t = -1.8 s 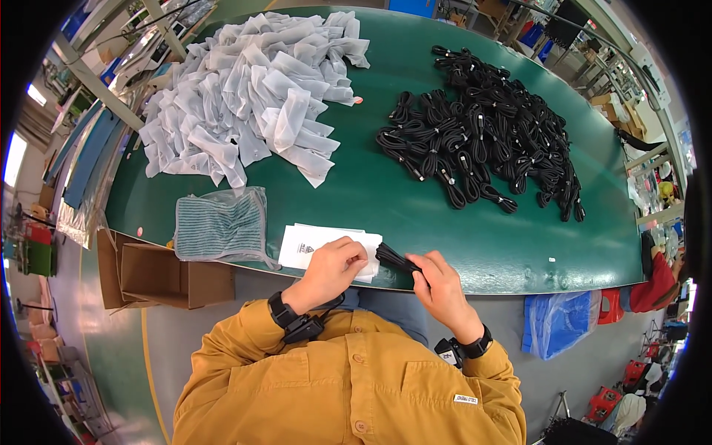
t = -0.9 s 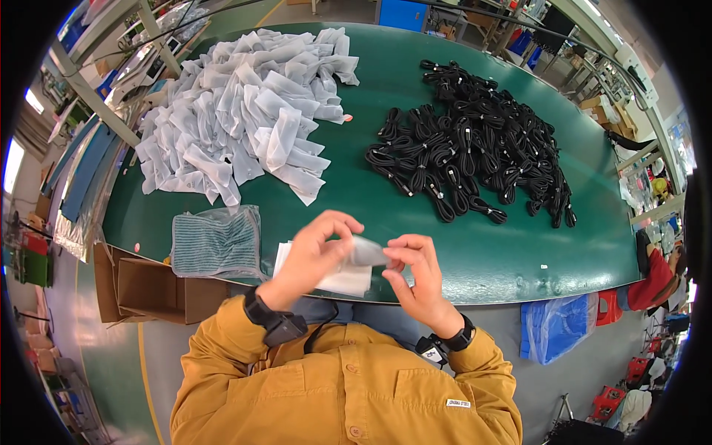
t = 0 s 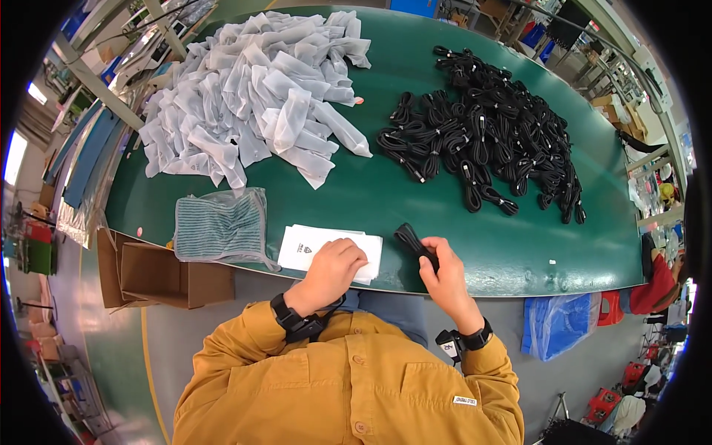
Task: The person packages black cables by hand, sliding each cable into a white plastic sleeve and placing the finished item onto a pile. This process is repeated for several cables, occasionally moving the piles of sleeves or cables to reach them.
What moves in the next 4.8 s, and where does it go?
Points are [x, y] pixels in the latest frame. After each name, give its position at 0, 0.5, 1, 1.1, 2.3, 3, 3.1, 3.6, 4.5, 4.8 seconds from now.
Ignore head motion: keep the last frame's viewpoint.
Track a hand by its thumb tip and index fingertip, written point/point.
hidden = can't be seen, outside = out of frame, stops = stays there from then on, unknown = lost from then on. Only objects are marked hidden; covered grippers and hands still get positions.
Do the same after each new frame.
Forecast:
white plastic sleeve: [343, 129] [343, 129] [343, 129] [343, 129] [335, 111] hidden hidden hidden hidden hidden
coiled black cable: [417, 247] [388, 270] [388, 261] [388, 241] hidden hidden hidden hidden hidden hidden
white plastic sleeve: [329, 249] [331, 251] [359, 250] [361, 249] [281, 114] hidden hidden hidden hidden hidden
left hand: [363, 263]/[361, 258] [359, 260]/[358, 257] [366, 254]/[365, 252] [369, 242]/[365, 240] [256, 96]/[266, 100] [274, 154]/[287, 110] [273, 143]/[285, 101] [290, 193]/[293, 160] [237, 236]/[233, 235] [279, 235]/[276, 225]
right hand: [423, 259]/[426, 243] [404, 279]/[397, 264] [392, 266]/[389, 252] [391, 252]/[395, 238] [314, 86]/[323, 78] [290, 154]/[292, 103] [288, 139]/[288, 93] [396, 117]/[407, 116] [379, 177]/[373, 167] [385, 173]/[383, 154]

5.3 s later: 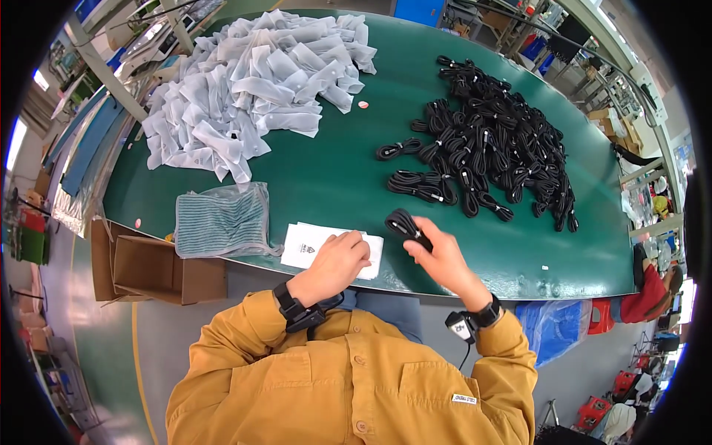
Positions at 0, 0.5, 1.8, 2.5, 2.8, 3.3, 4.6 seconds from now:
coiled black cable: [409, 230] [398, 265] hidden hidden hidden hidden hidden
white plastic sleeve: [330, 247] [334, 248] [357, 158] [306, 104] stops
coiled black cable: [416, 190] [416, 190] [416, 190] [399, 234] [399, 249] [391, 260] hidden
white plastic sleeve: hidden hidden [335, 250] [329, 249] [330, 249] [331, 249] [312, 132]
left hand: [366, 263]/[365, 256] [359, 257]/[358, 253] [338, 129]/[343, 129] [365, 264]/[365, 255] [366, 264]/[365, 259] [359, 254]/[358, 251] [315, 144]/[313, 126]
right hand: [407, 242]/[405, 219] [401, 276]/[397, 253] [425, 204]/[428, 188] [410, 248]/[411, 235] [411, 266]/[407, 245] [409, 278]/[403, 255] [409, 206]/[412, 195]

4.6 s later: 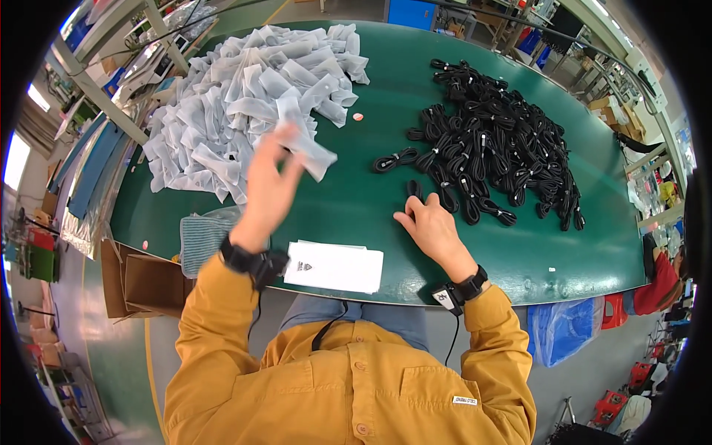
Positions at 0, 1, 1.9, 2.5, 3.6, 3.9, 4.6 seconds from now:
white plastic sleeve: [305, 150] [300, 171] [314, 156] [311, 95] hidden hidden hidden
coiled black cable: [414, 198] [396, 286] hidden hidden hidden hidden hidden
white plastic sleeve: [334, 267] [336, 266] [301, 175] [256, 106] hidden hidden hidden
coiled black cable: [395, 159] [395, 159] [395, 159] hidden [405, 278] [394, 279] [392, 281]
left hand: [308, 163]/[305, 145] [367, 276]/[366, 273] [278, 161]/[284, 165] [231, 97]/[238, 97] [364, 272]/[362, 267] [359, 267]/[357, 264] [367, 273]/[368, 270]
right hand: [409, 217]/[411, 206] [397, 288]/[392, 272] [329, 179]/[320, 166] [335, 115]/[335, 101] [403, 284]/[409, 267] [399, 288]/[398, 272] [386, 286]/[384, 270]

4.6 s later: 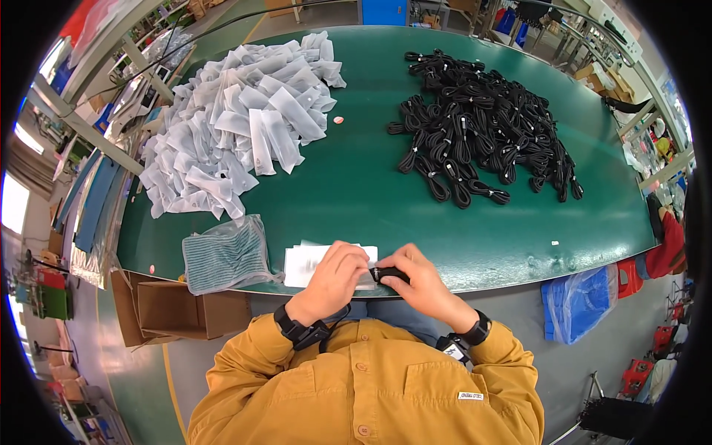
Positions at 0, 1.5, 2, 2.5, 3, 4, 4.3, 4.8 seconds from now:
white plastic sleeve: [339, 267] [376, 235] [276, 133] [276, 138] [276, 138] [276, 138] [276, 138] hidden
coiled black cable: [434, 182] hidden [442, 181] [410, 235] [399, 269] [389, 263] [374, 250] hidden
white plastic sleeve: hidden hidden [332, 266] [329, 266] [328, 265] [355, 266] [371, 249] [271, 140]
left hand: [363, 270]/[363, 266] [361, 186]/[374, 181] [297, 157]/[283, 139] [367, 274]/[363, 269] [360, 269]/[357, 268] [361, 255]/[360, 252] [358, 234]/[356, 239] [244, 147]/[248, 138]
right hand: [384, 280]/[380, 264] [394, 199]/[380, 197] [432, 194]/[435, 180] [425, 249]/[418, 230] [403, 276]/[405, 263] [392, 273]/[381, 268] [387, 259]/[388, 236] [448, 202]/[452, 182]

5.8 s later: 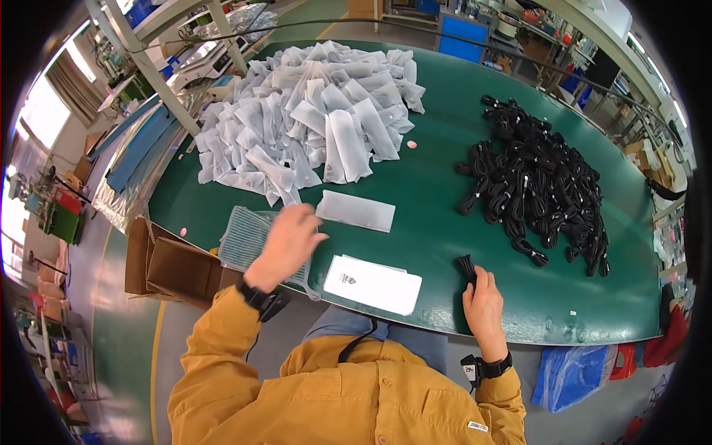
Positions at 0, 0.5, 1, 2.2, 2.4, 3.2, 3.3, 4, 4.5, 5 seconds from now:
white plastic sleeve: [356, 210] [344, 149] [295, 124] stops
coiled black cable: [468, 274] [468, 277] [469, 275] [467, 274] [460, 285] [433, 300] [428, 301] [428, 292] hidden hidden
white plastic sleeve: [373, 285] [373, 285] [373, 285] [370, 283] [370, 285] [371, 285] [371, 285] [406, 293] [392, 169] [431, 180]
coiled black cable: [531, 253] [531, 253] [531, 253] [531, 253] [531, 253] [531, 253] [531, 253] [531, 253] [531, 253] [480, 273]
left hand: [320, 239]/[317, 220] [342, 175]/[344, 151] [285, 162]/[281, 154] [401, 304]/[406, 294] [403, 301]/[405, 294] [396, 295]/[395, 290] [394, 293]/[394, 288] [408, 286]/[411, 286] [344, 138]/[349, 128] [401, 301]/[401, 294]
right hand: [472, 286]/[478, 268] [471, 289]/[477, 271] [472, 287]/[477, 269] [466, 285]/[476, 266] [457, 293]/[466, 275] [433, 311]/[434, 290] [431, 311]/[430, 292] [422, 304]/[427, 286] [506, 257]/[510, 241] [486, 284]/[491, 268]

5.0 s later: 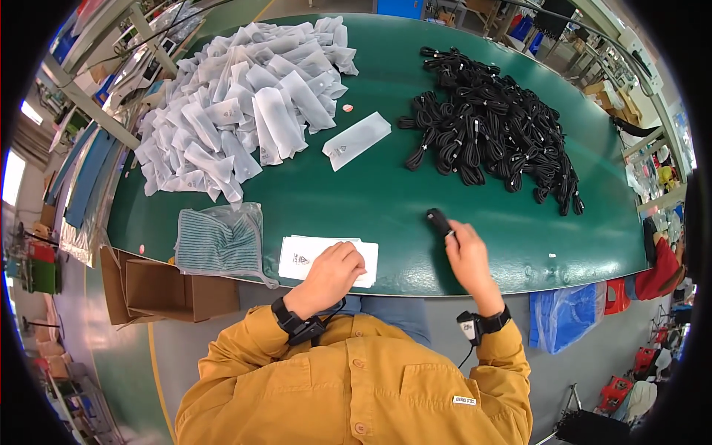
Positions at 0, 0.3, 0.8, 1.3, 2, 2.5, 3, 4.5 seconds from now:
coiled black cable: [443, 227] [394, 265] [393, 276] [384, 265] [380, 263] hidden hidden hidden
white plastic sleeve: [326, 259] [327, 260] [334, 261] [343, 256] [352, 264] [338, 163] [341, 196] hidden
coiled black cable: [418, 154] [418, 154] [418, 154] [418, 154] [418, 154] [420, 155] [420, 177] [419, 233]
left hand: [364, 271]/[362, 263] [356, 268]/[353, 264] [366, 270]/[367, 267] [354, 257]/[352, 254] [356, 250]/[353, 248] [360, 123]/[356, 128] [377, 148]/[371, 129] [306, 251]/[303, 240]
right hand: [452, 238]/[454, 220] [404, 276]/[400, 255] [391, 275]/[392, 262] [395, 249]/[394, 258] [381, 261]/[379, 248] [415, 173]/[414, 158] [419, 196]/[422, 182] [421, 244]/[421, 223]

